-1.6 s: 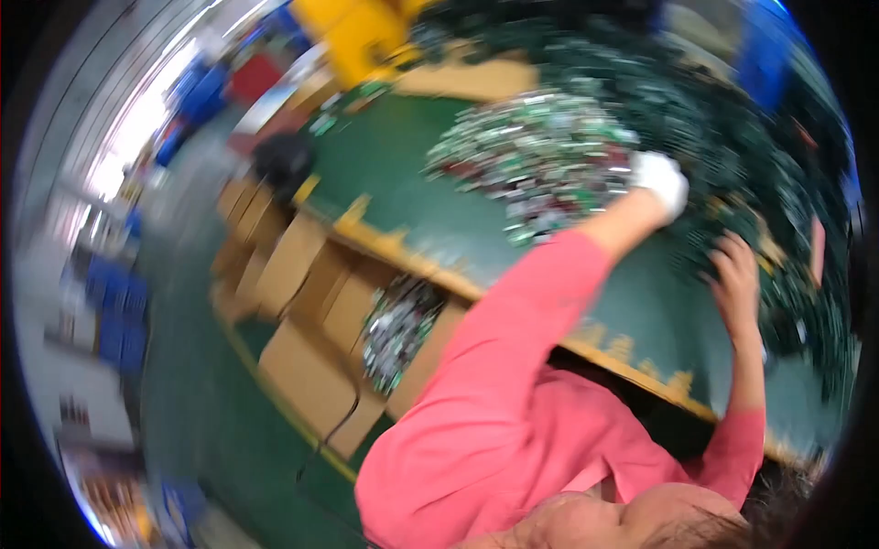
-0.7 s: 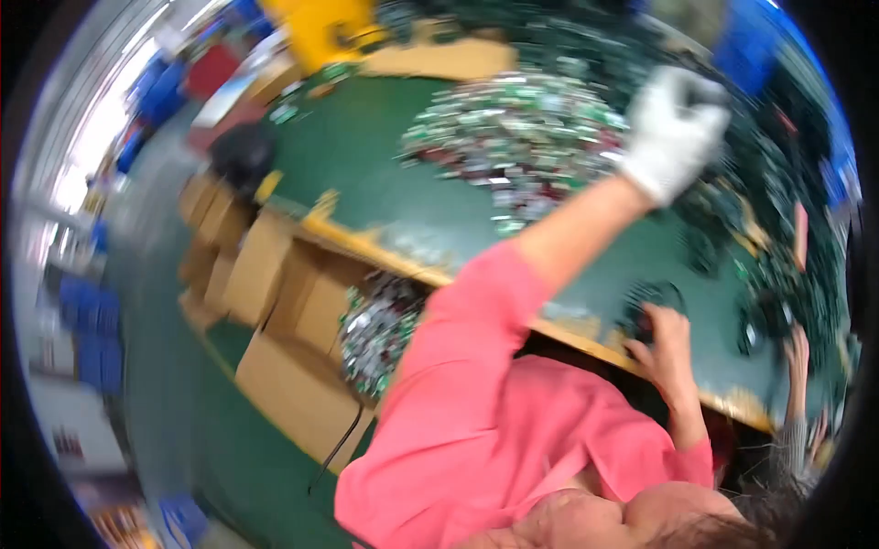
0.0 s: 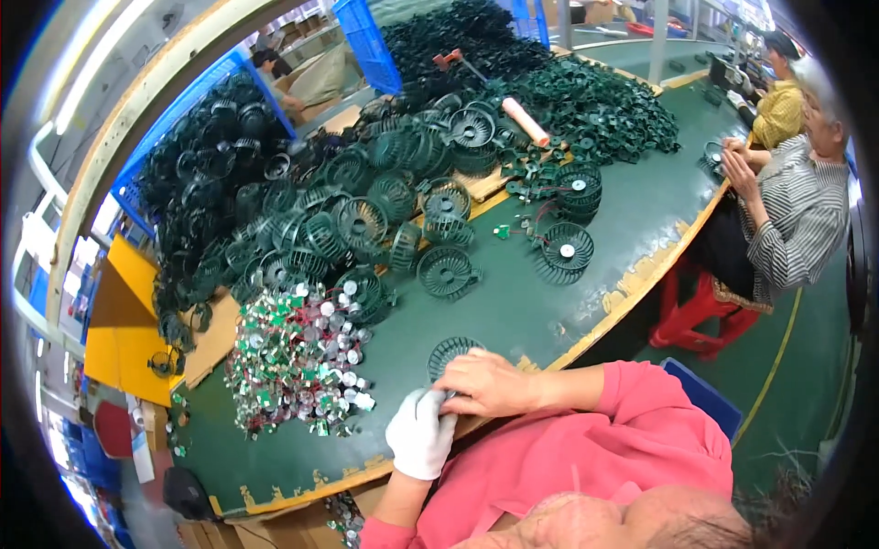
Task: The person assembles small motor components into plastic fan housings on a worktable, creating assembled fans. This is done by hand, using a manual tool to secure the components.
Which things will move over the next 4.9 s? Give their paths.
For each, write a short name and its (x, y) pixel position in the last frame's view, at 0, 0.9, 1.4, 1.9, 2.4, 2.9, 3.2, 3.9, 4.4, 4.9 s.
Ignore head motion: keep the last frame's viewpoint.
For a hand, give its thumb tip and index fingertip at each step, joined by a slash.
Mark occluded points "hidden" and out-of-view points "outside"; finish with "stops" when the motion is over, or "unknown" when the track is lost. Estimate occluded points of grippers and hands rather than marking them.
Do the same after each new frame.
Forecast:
dark green fan housing: (457, 365) (449, 371) (492, 337) (571, 226) (575, 194) stops
dark green fan housing: (445, 272) (445, 272) (445, 272) (445, 272) (445, 272) (445, 272) (443, 268) (480, 312) (483, 355) (467, 361)
small motor with wired circuit board: (448, 394) (453, 371) (495, 338) (574, 226) (577, 208) (580, 190) stops
small motor with wired circuit board: hidden hidden hidden hidden (333, 341) (272, 379) (266, 376) (297, 328) (412, 381) (464, 377)
left hand: (454, 406)/(440, 386) (452, 399)/(445, 383) (415, 385)/(403, 365) (367, 338)/(359, 329) (337, 346)/(330, 339) (279, 377)/(276, 374) (267, 374)/(262, 375) (314, 331)/(287, 297) (420, 388)/(412, 366) (464, 391)/(461, 363)
right hand: (446, 413)/(438, 386) (471, 380)/(466, 365) (505, 352)/(498, 333) (566, 231)/(574, 221) (552, 228)/(548, 200) (522, 237)/(507, 205) (470, 289)/(445, 258) (508, 338)/(493, 330) (509, 334)/(507, 339) (476, 390)/(458, 361)

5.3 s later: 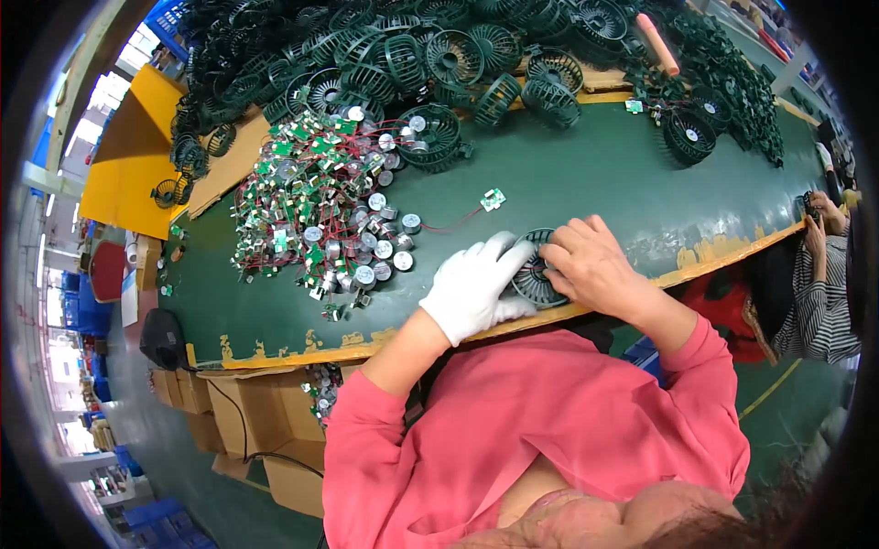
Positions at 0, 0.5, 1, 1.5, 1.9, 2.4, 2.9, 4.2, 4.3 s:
dark green fan housing: (544, 266) (542, 274) (583, 224) (651, 157) stops
dark green fan housing: (551, 104) (551, 104) (551, 104) (552, 97) (544, 198) (530, 260) (529, 260) (602, 198) (618, 183)
small motor with wired circuit board: (547, 268) (543, 275) (584, 224) (650, 155) stops
small motor with wired circuit board: (411, 222) (411, 222) (411, 222) (405, 224) (345, 256) (466, 301) (540, 255) (604, 201) (618, 187)
left hand: (527, 305)/(528, 246) (517, 312)/(520, 286) (472, 268)/(467, 241) (424, 230)/(407, 221) (363, 254)/(336, 237) (469, 297)/(461, 261) (519, 292)/(514, 241) (449, 255)/(449, 225) (441, 251)/(443, 220)
right hand: (553, 275)/(549, 255) (546, 293)/(546, 273) (583, 237)/(580, 214) (561, 121)/(573, 99) (555, 238)/(549, 219) (533, 313)/(523, 259) (541, 268)/(536, 247) (597, 225)/(600, 203) (610, 212)/(614, 192)

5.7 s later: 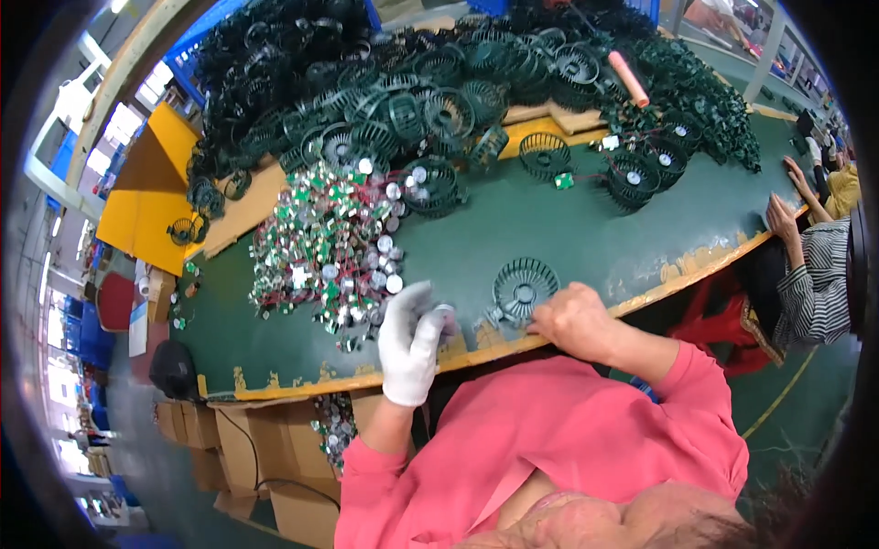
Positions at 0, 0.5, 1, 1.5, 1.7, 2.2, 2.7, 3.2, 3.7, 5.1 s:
dark green fan housing: (526, 290) (513, 299) (524, 289) (528, 299) (533, 288) (640, 179) stops
small motor with wired circuit board: (444, 314) (511, 317) (525, 289) (530, 298) (536, 288) (643, 180) stops
small motor with wired circuit board: hidden hidden hidden hidden hidden (393, 291) (374, 260) (411, 285) (409, 286) (387, 196)
left hand: (439, 310)/(423, 286) (516, 317)/(497, 282) (506, 315)/(503, 297) (506, 329)/(506, 305) (482, 323)/(475, 294) (409, 312)/(412, 297) (379, 266)/(383, 255) (405, 297)/(405, 289) (406, 292)/(410, 281) (392, 211)/(392, 191)
right hand: (532, 333)/(542, 320) (520, 324)/(511, 295) (525, 297)/(528, 282) (531, 312)/(534, 300) (528, 304)/(530, 286) (632, 185)/(641, 178) (538, 114)/(546, 104) (522, 104)/(532, 105) (701, 263)/(697, 269) (546, 177)/(546, 162)

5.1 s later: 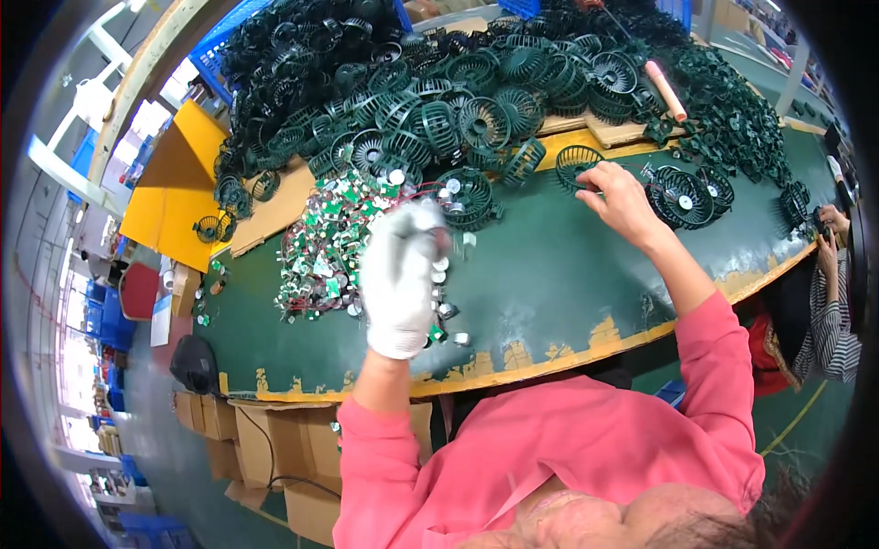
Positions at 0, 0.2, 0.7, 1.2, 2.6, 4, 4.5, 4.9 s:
dark green fan housing: (580, 167) (580, 167) (563, 252) (572, 316) (563, 320) (675, 182) (736, 172) (743, 174)
small motor with wired circuit board: (423, 217) (235, 157) (459, 299) (531, 321) (563, 322) (676, 179) hidden hidden
left hand: (428, 233)/(429, 211) (214, 228)/(234, 126) (459, 308)/(459, 282) (526, 323)/(519, 296) (539, 354)/(543, 329) (530, 342)/(532, 322) (529, 343)/(530, 325) (537, 339)/(537, 319)
right hand: (583, 194)/(584, 178) (567, 197)/(571, 172) (579, 292)/(574, 283) (588, 296)/(572, 278) (566, 338)/(558, 316) (660, 204)/(672, 173) (708, 187)/(720, 149) (697, 177)/(698, 143)

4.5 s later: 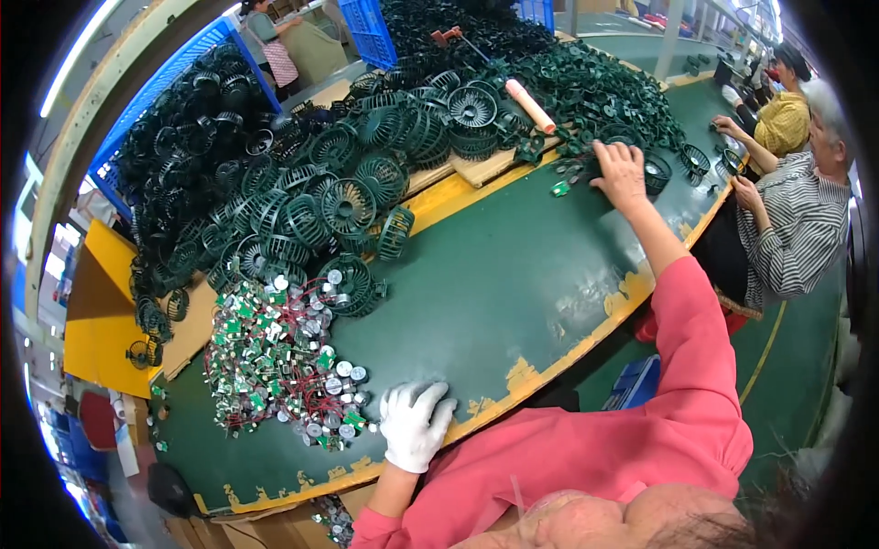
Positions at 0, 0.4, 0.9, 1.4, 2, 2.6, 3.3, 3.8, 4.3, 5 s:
dark green fan housing: (394, 233) (394, 233) (394, 233) (450, 286) (451, 349) (448, 349) (446, 349) (449, 350) (449, 348) (465, 389)
tangled bunch of wired motors: hidden hidden hidden (316, 410) (322, 393) (258, 377) (281, 344) (267, 247) (237, 298) (258, 373)
left hand: (449, 404)/(443, 389) (455, 398)/(447, 382) (395, 431)/(383, 417) (326, 435)/(317, 426) (318, 398)/(301, 389) (194, 368)/(199, 359) (198, 277)/(208, 267) (169, 126)/(186, 130) (191, 212)/(200, 207) (240, 331)/(248, 329)
right hand: (594, 183)/(596, 141) (579, 179)/(570, 145) (408, 235)/(374, 210) (465, 316)/(455, 296) (474, 377)/(461, 363) (468, 380)/(458, 365) (469, 382)/(456, 366) (473, 382)/(458, 366) (473, 380)/(457, 363) (493, 426)/(476, 393)

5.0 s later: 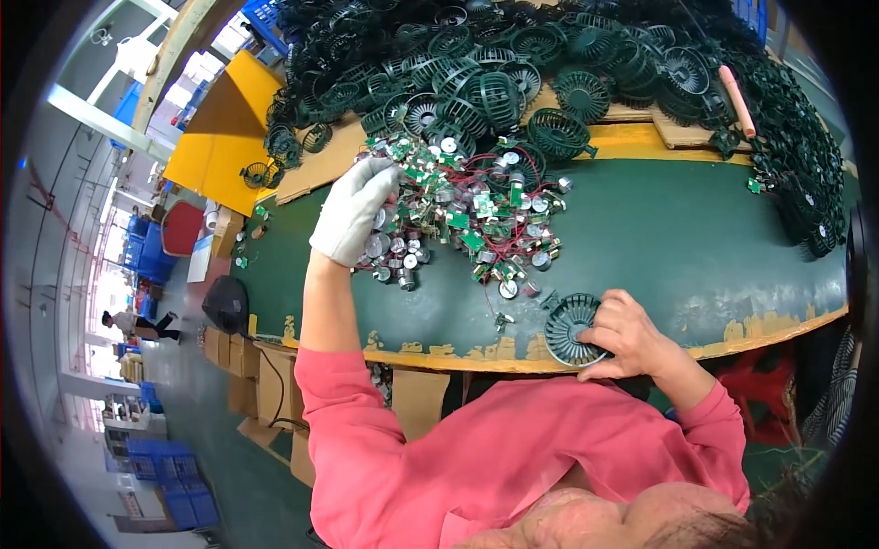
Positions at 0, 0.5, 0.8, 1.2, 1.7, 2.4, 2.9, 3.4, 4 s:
dark green fan housing: (578, 329) (591, 329) (597, 328) (593, 326) (592, 326) (591, 328) (585, 326) (759, 222) hidden
small motor with wired circuit board: hidden (332, 261) (321, 279) (442, 346) (567, 354) (589, 331) (583, 328) hidden hidden
small motor with wired circuit board: hidden (413, 322) (413, 322) (413, 322) (413, 322) (413, 322) (413, 322) (413, 316) (369, 309)
tangled bunch of wired motors: (389, 220) (398, 256) stops
left hand: (392, 171)/(398, 173) (346, 259)/(343, 256) (332, 270)/(341, 263) (475, 348)/(487, 333) (518, 358)/(543, 361) (563, 359)/(566, 333) (550, 360)/(555, 337) (428, 323)/(416, 303) (371, 307)/(367, 298)
right hand: (580, 379)/(586, 339) (594, 383)/(596, 333) (591, 375)/(601, 326) (606, 312)/(609, 274) (573, 364)/(565, 336) (593, 344)/(598, 329) (591, 348)/(596, 331) (737, 212)/(737, 191) (680, 123)/(690, 117)

